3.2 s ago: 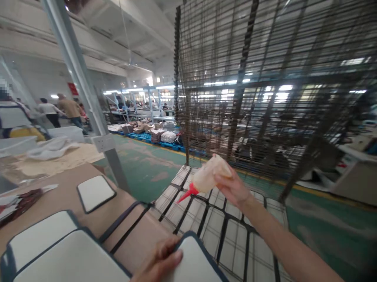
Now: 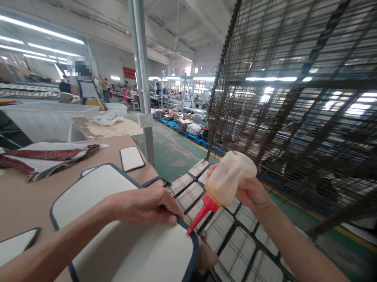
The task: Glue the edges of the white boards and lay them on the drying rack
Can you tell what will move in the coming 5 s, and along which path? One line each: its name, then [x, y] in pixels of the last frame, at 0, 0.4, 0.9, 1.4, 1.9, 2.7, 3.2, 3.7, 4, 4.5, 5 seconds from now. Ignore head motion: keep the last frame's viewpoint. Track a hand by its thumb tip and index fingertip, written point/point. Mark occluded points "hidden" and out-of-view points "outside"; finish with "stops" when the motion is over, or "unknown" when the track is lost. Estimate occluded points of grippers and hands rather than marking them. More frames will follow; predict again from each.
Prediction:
translucent glue bottle with red nozzle: [226, 181] [234, 183] [238, 184] [238, 182] [235, 187] [238, 193] [239, 195] [238, 191] [235, 181] [227, 169] [221, 176]
white board with dark edging: [121, 235] [123, 244] [115, 241] [107, 239] [114, 243] [119, 242] [121, 239] [132, 225] [146, 215] [159, 211] [156, 220]
left hand: [185, 222]/[189, 236] [193, 228]/[194, 239] unknown
right hand: [238, 179]/[222, 162] [245, 183]/[229, 162] [247, 183]/[235, 163] [249, 183]/[240, 157] [243, 188]/[237, 163] [248, 196]/[238, 171] [247, 197]/[237, 170] [248, 195]/[244, 172] [241, 183]/[246, 168] [233, 169]/[235, 160] [227, 175]/[229, 167]

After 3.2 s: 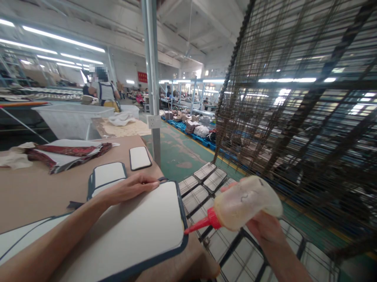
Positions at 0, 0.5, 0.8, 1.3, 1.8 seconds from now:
translucent glue bottle with red nozzle: [243, 204] [242, 199] [240, 189] [232, 174] [225, 182]
white board with dark edging: [121, 237] [133, 224] [147, 215] [160, 212] [157, 221]
left hand: [163, 185]/[149, 195] [156, 178]/[155, 187] [157, 176]/[157, 181] [159, 183]/[158, 188] [156, 190]/[159, 192]
right hand: [251, 208]/[242, 177] [253, 205]/[251, 180] [246, 191]/[253, 175] [238, 175]/[242, 165] [232, 181]/[235, 173]

